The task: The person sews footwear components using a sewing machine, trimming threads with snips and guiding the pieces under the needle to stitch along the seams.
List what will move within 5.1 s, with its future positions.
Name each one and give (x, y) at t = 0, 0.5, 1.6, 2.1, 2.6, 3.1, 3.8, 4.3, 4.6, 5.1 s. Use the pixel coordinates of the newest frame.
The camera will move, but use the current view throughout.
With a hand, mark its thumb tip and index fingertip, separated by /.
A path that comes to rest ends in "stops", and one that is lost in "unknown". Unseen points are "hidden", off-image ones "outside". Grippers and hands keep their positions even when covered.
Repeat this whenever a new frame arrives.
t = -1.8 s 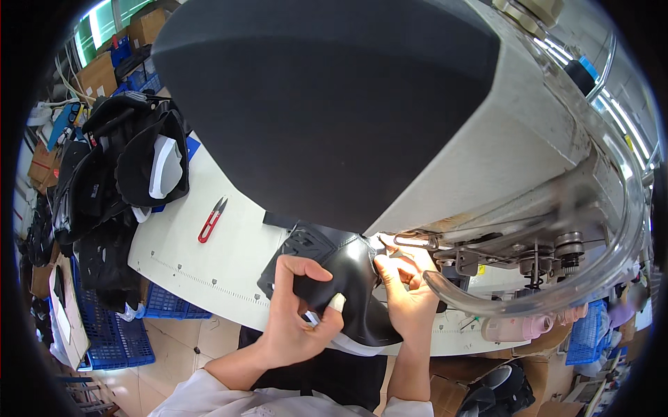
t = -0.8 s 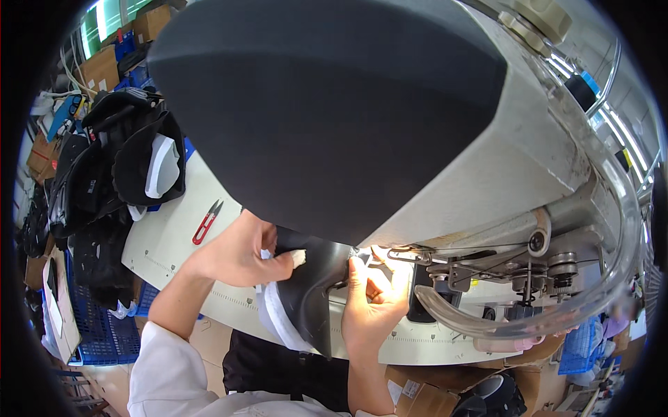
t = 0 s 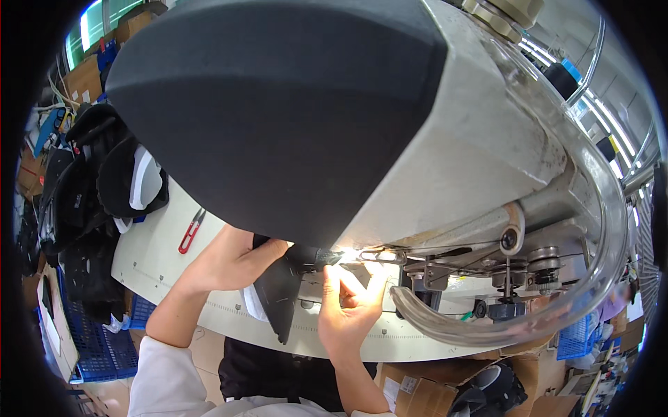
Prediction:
black shoe upper with white lining: (280, 276) (272, 269) (286, 278) (308, 288) (308, 310) (313, 315) (307, 304) (302, 292) (313, 301) (325, 311)
left hand: (283, 239)/(295, 224) (280, 225)/(290, 213) (284, 242)/(296, 232) (266, 271)/(263, 236) (332, 276)/(310, 253) (322, 256)/(305, 219) (318, 234)/(318, 228) (307, 227)/(311, 227) (326, 267)/(314, 259) (339, 268)/(318, 254)
right hand: (327, 273)/(357, 257) (323, 274)/(352, 259) (327, 276)/(349, 256) (350, 286)/(351, 277) (327, 296)/(335, 284) (329, 295)/(337, 281) (329, 287)/(338, 277) (331, 287)/(333, 278) (342, 310)/(317, 302) (335, 315)/(331, 325)

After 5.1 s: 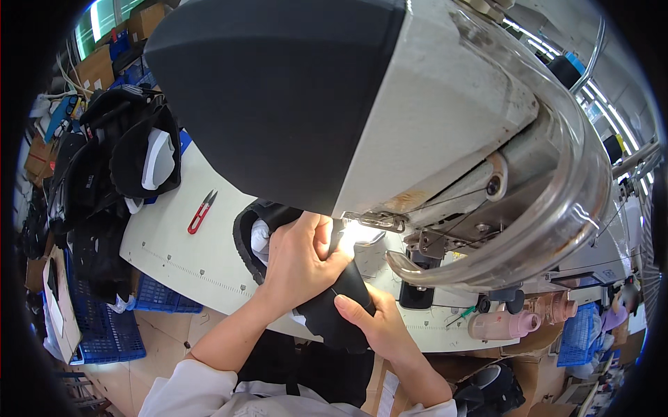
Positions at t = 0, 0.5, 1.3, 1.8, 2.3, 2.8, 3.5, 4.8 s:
black shoe upper with white lining: (329, 294) (333, 291) (327, 285) (320, 278) (322, 276) (315, 272) (325, 269) (227, 281)
left hand: (345, 251)/(324, 236) (330, 248)/(323, 208) (333, 239)/(330, 209) (323, 226)/(323, 200) (321, 236)/(303, 247) (312, 220)/(303, 239) (320, 216)/(323, 229) (174, 203)/(185, 198)
right hand: (338, 298)/(334, 309) (346, 298)/(337, 295) (350, 290)/(337, 290) (346, 280)/(330, 288) (346, 286)/(331, 290) (348, 275)/(326, 286) (362, 265)/(340, 269) (239, 315)/(257, 297)

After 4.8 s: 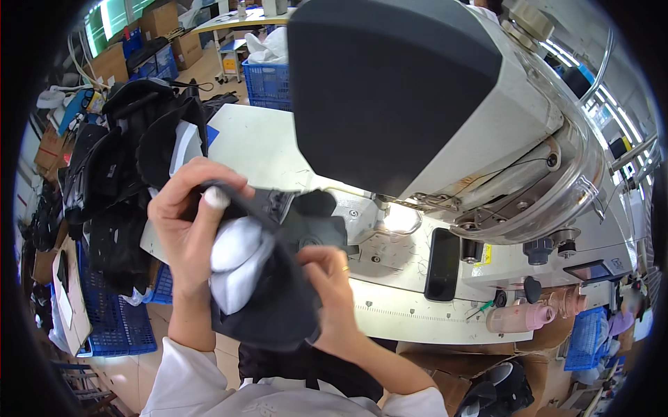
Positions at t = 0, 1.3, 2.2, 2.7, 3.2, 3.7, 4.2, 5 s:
black shoe upper with white lining: (271, 266) (319, 288) (340, 254) (342, 283) (334, 257) (333, 258) (335, 257) (329, 245)
left hand: (224, 185)/(237, 181) (299, 222)/(297, 239) (338, 176)/(346, 166) (361, 264)/(360, 252) (381, 230)/(364, 215) (374, 225)/(346, 236) (381, 221)/(355, 231) (317, 182)/(318, 175)
right hand: (275, 303)/(295, 284) (317, 302)/(335, 291) (371, 239)/(380, 241) (352, 254)/(360, 261) (360, 250)/(363, 251) (365, 247)/(361, 247) (370, 244)/(364, 243) (361, 245)/(363, 255)

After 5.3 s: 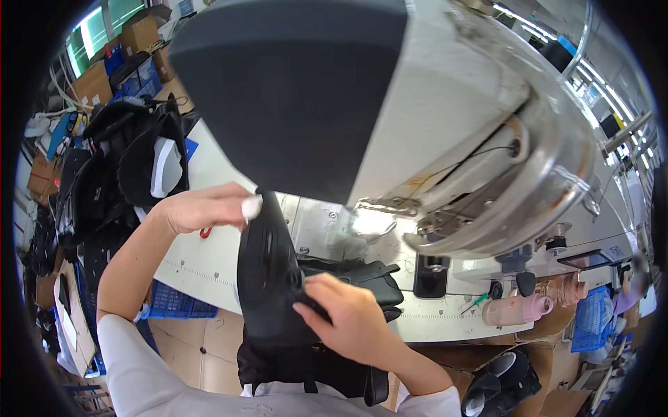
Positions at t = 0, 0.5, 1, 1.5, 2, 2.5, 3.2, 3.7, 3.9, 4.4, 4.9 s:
black shoe upper with white lining: (297, 287) (301, 301) (326, 255) (315, 249) (320, 272) (307, 259) (315, 255) (311, 257) (312, 258) (314, 251) (324, 247)
left hand: (257, 204)/(258, 218) (259, 298)/(276, 284) (307, 219)/(319, 200) (323, 167)/(336, 154) (324, 242)/(321, 235) (347, 232)/(320, 226) (352, 220)/(330, 212) (347, 222)/(330, 217) (342, 217)/(331, 213) (345, 190)/(341, 186) (294, 174)/(293, 165)
right hand: (301, 305)/(309, 290) (318, 327)/(331, 313) (366, 252)/(362, 254) (351, 242)/(351, 240) (342, 250)/(346, 255) (339, 253)/(345, 258) (345, 246)/(368, 232) (339, 248)/(368, 229) (340, 252)/(372, 232) (348, 238)/(384, 222) (346, 279)/(369, 262)

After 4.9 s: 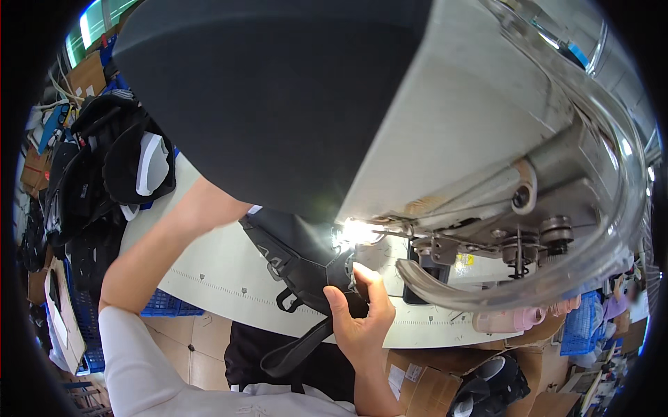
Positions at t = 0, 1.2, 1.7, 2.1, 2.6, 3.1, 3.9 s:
black shoe upper with white lining: (305, 255) (313, 272) (306, 264) (306, 259) (305, 253) (329, 269) (324, 258)
left hand: (273, 179)/(272, 169) (332, 230)/(325, 234) (328, 221)/(328, 214) (329, 207)/(332, 196) (332, 185)/(336, 168) (310, 273)/(312, 243) (295, 245)/(308, 214)
right hand: (328, 287)/(352, 269) (331, 288)/(357, 254) (332, 274)/(359, 245) (328, 268)/(356, 241) (329, 258)/(354, 237) (356, 258)/(369, 240) (345, 251)/(364, 240)

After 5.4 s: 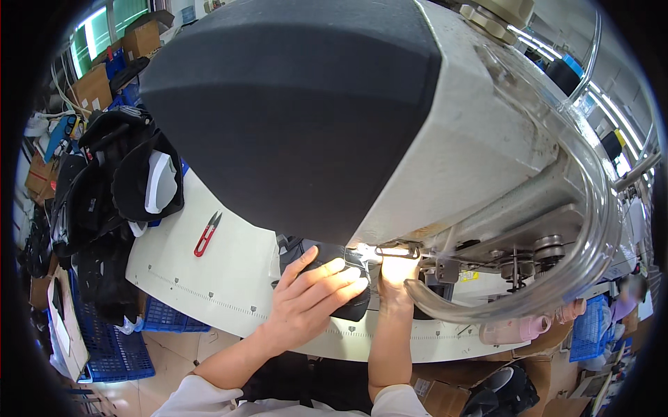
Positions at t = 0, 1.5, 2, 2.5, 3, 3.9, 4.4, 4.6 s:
black shoe upper with white lining: (324, 266) (317, 265) (313, 262) (309, 259) (324, 272) stops
left hand: (331, 296)/(360, 283) (343, 303)/(364, 282) (338, 290)/(359, 277) (327, 286)/(353, 274) (310, 268)/(335, 265) (313, 264)/(331, 259) (309, 266)/(332, 255) (312, 267)/(333, 253)
right hand: (391, 241)/(393, 236) (392, 250)/(403, 242) (379, 246)/(386, 240) (375, 255)/(379, 250) (371, 251)/(380, 246) (369, 252)/(376, 255) (362, 257)/(371, 270) (365, 255)/(374, 269)

